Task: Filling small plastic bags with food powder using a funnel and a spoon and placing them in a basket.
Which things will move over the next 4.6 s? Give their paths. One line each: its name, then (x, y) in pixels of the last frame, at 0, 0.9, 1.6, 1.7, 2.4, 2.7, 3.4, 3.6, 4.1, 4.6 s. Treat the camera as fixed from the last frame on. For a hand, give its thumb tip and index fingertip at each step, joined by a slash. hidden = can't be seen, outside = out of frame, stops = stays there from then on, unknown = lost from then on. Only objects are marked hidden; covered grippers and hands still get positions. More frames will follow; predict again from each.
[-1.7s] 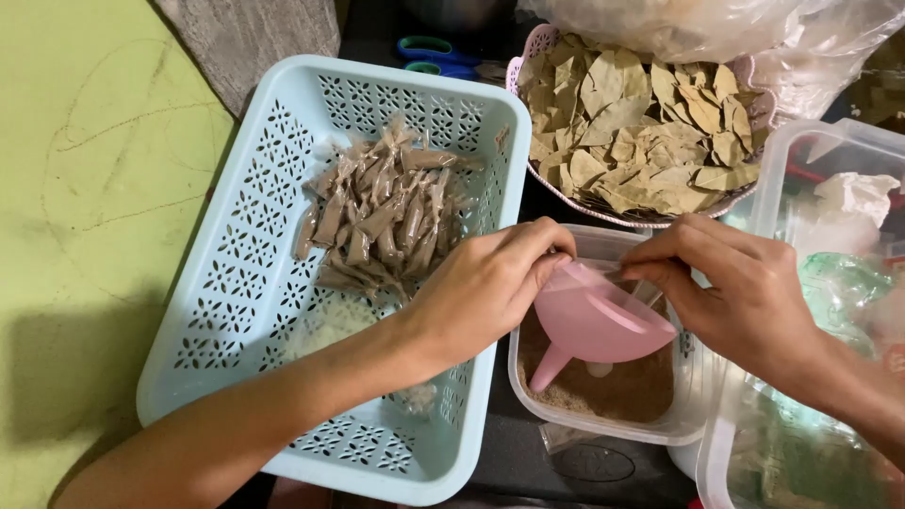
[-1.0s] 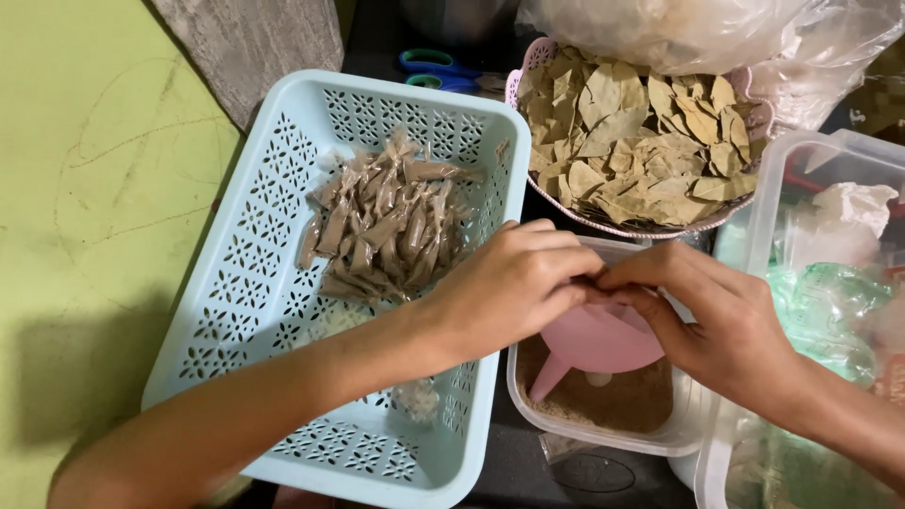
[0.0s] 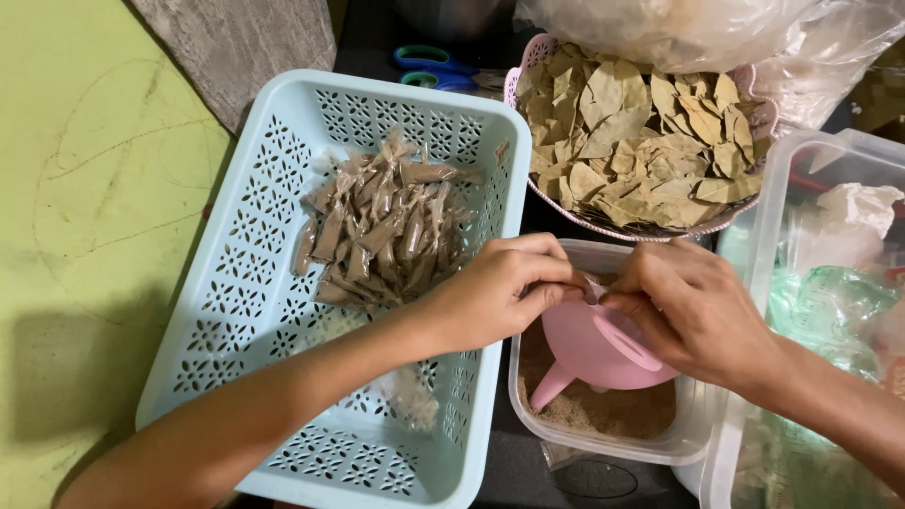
small clear plastic bag: (591, 288) (603, 271) (591, 297) (587, 294) (587, 283) (585, 285) (589, 278) (587, 288) (596, 266) (582, 283)
left hand: (566, 293)/(590, 287) (585, 287)/(593, 276) (575, 311)/(584, 296) (584, 314)/(591, 289) (581, 291)/(585, 285) (569, 297)/(583, 286) (585, 291)/(584, 282) (583, 297)/(580, 289) (579, 284)/(583, 273) (574, 291)/(583, 286)
right hand: (603, 300)/(635, 302) (626, 286)/(612, 255) (594, 297)/(608, 297) (590, 304)/(604, 296) (597, 290)/(605, 283) (591, 294)/(594, 286) (603, 273)/(596, 271) (595, 291)/(625, 290) (635, 269)/(594, 251) (594, 290)/(613, 306)

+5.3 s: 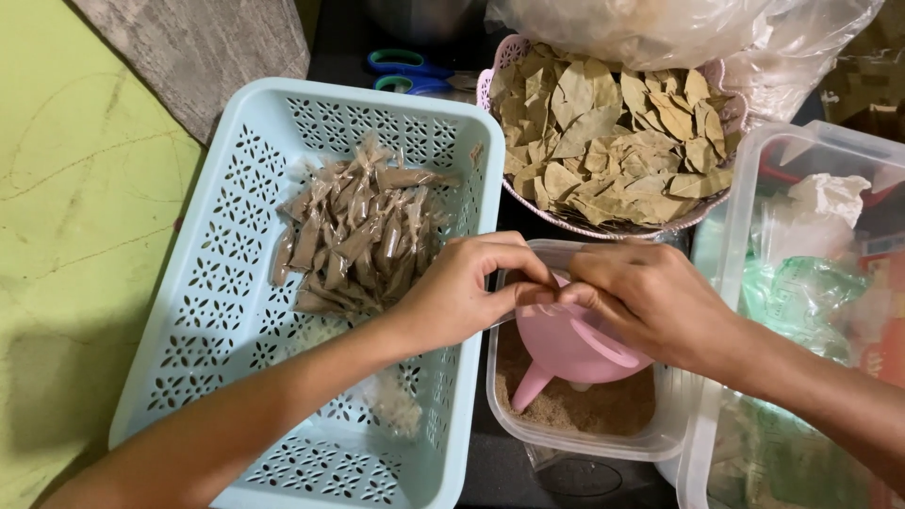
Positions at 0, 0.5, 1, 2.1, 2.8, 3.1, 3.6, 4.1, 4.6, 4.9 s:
pink plastic funnel: (574, 339) (574, 339) (574, 339) (574, 339) (583, 318) (604, 306) (619, 223) (643, 207) (752, 180) (749, 176)
left hand: (551, 300)/(555, 293) (552, 291)/(552, 285) (557, 309)/(562, 281) (554, 300)/(551, 289) (542, 287)/(551, 272) (539, 296)/(547, 282) (549, 297)/(552, 280) (548, 300)/(550, 284) (542, 289)/(546, 272) (542, 291)/(545, 274)
right hand: (560, 297)/(581, 300) (574, 300)/(586, 295) (574, 284)/(579, 283) (593, 292)/(586, 261) (609, 368)/(631, 351) (642, 357)/(661, 334) (663, 271)/(666, 291) (677, 268)/(686, 241) (843, 231)/(825, 194) (848, 207)/(846, 171)

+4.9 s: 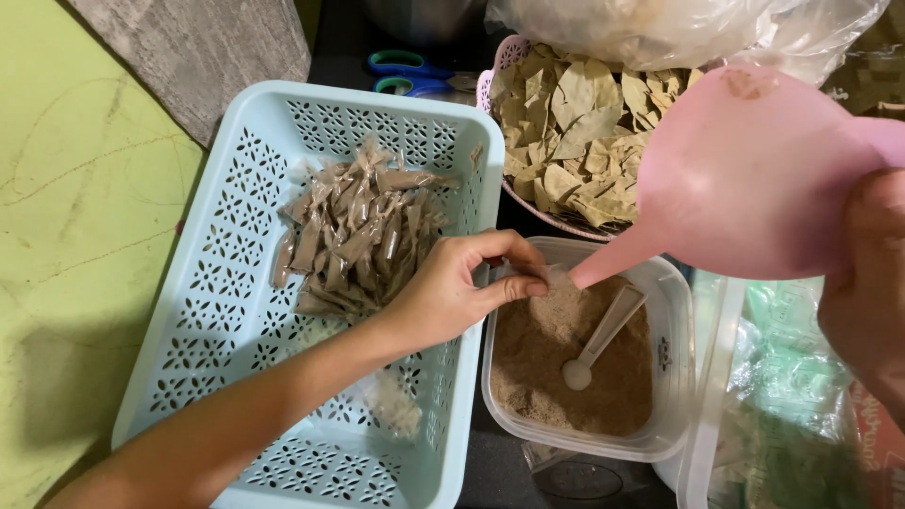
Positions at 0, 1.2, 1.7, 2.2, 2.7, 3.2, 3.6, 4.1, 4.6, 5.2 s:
pink plastic funnel: (752, 177) (723, 188) (727, 203) (731, 213) (728, 213) (716, 216) (714, 205) (720, 198) (735, 196) (726, 201)
right hand: (854, 208)/(851, 171) (838, 176)/(805, 196) (813, 166)/(780, 143) (790, 176)/(710, 147) (783, 178)/(772, 164) (768, 179)/(759, 178) (721, 243)/(734, 136) (737, 219)/(738, 133) (761, 220)/(755, 132) (743, 222)/(742, 136)

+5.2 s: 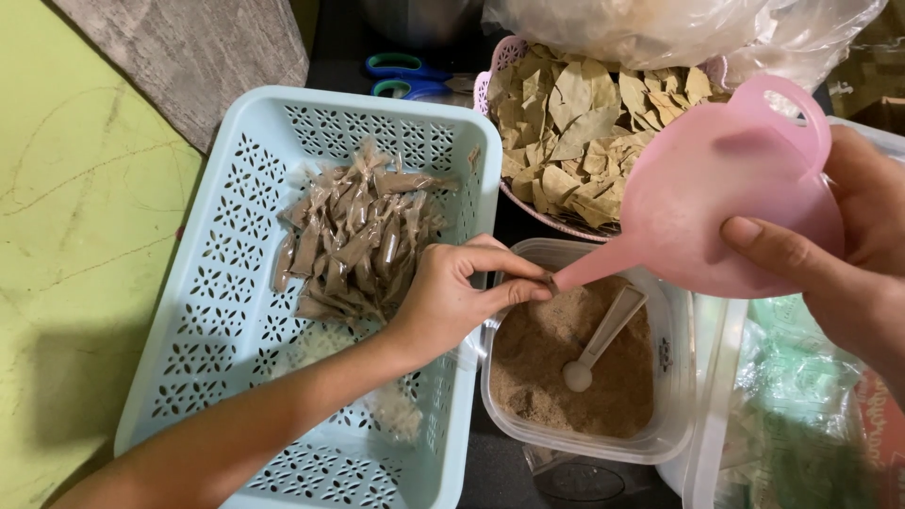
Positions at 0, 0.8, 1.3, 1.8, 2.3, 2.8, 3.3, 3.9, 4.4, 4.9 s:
right hand: (740, 222)/(738, 135) (727, 226)/(742, 144) (735, 218)/(733, 135) (724, 214)/(713, 128) (728, 219)/(716, 132) (737, 219)/(734, 138) (731, 220)/(737, 147) (714, 259)/(762, 167) (711, 264)/(742, 170) (751, 219)/(730, 134)

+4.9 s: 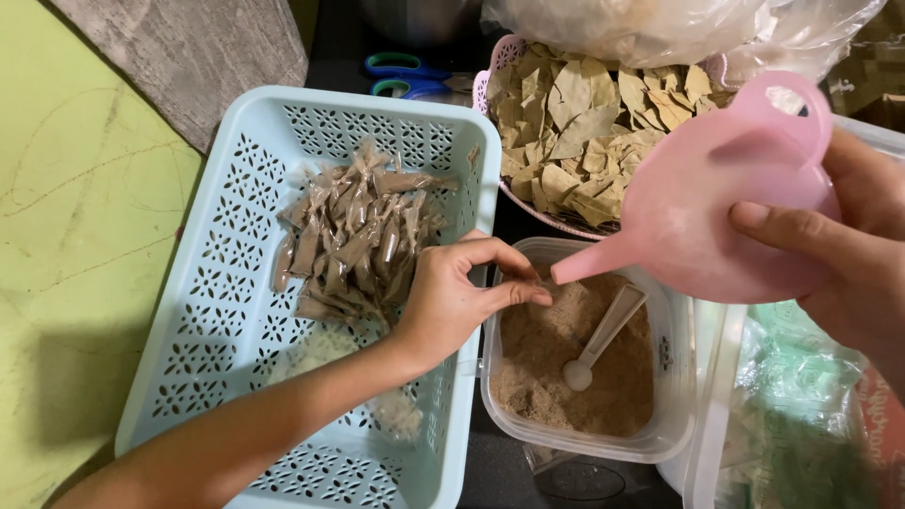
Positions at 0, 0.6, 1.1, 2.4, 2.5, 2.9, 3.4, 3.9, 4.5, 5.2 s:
left hand: (548, 299)/(538, 279) (547, 296)/(544, 277) (545, 295)/(541, 271) (543, 288)/(543, 270) (544, 289)/(541, 271) (546, 294)/(542, 276) (535, 281)/(547, 263) (550, 299)/(546, 282) (546, 298)/(545, 274) (544, 293)/(542, 270)
right hand: (752, 217)/(731, 132) (730, 220)/(715, 136) (718, 234)/(709, 145) (718, 233)/(719, 145) (719, 233)/(713, 152) (720, 233)/(719, 150) (725, 232)/(733, 159) (738, 231)/(745, 159) (709, 244)/(727, 167) (721, 244)/(740, 161)

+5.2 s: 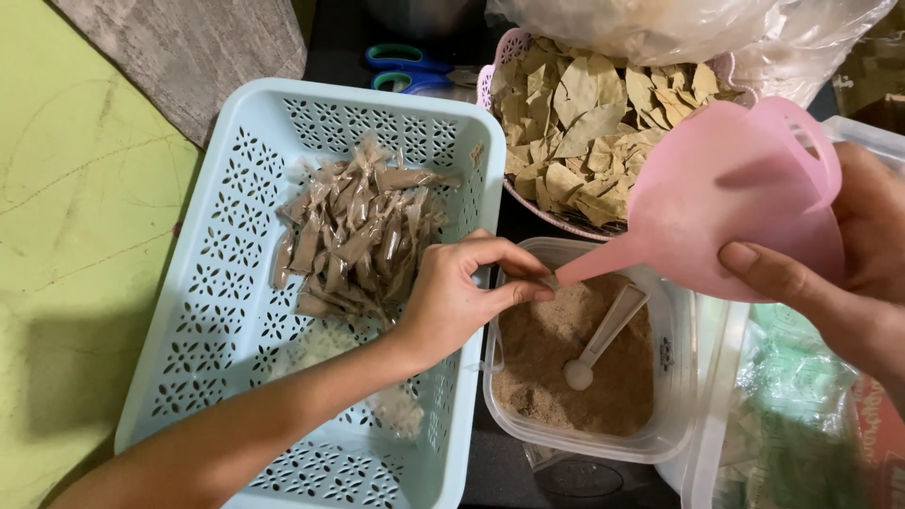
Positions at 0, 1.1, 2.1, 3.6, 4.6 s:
left hand: (550, 296)/(549, 273) (551, 288)/(547, 268) (554, 298)/(542, 260) (550, 286)/(538, 253) (544, 277)/(544, 250)
right hand: (732, 252)/(753, 167) (724, 260)/(749, 173) (736, 244)/(759, 164) (734, 232)/(730, 154) (746, 226)/(745, 137)

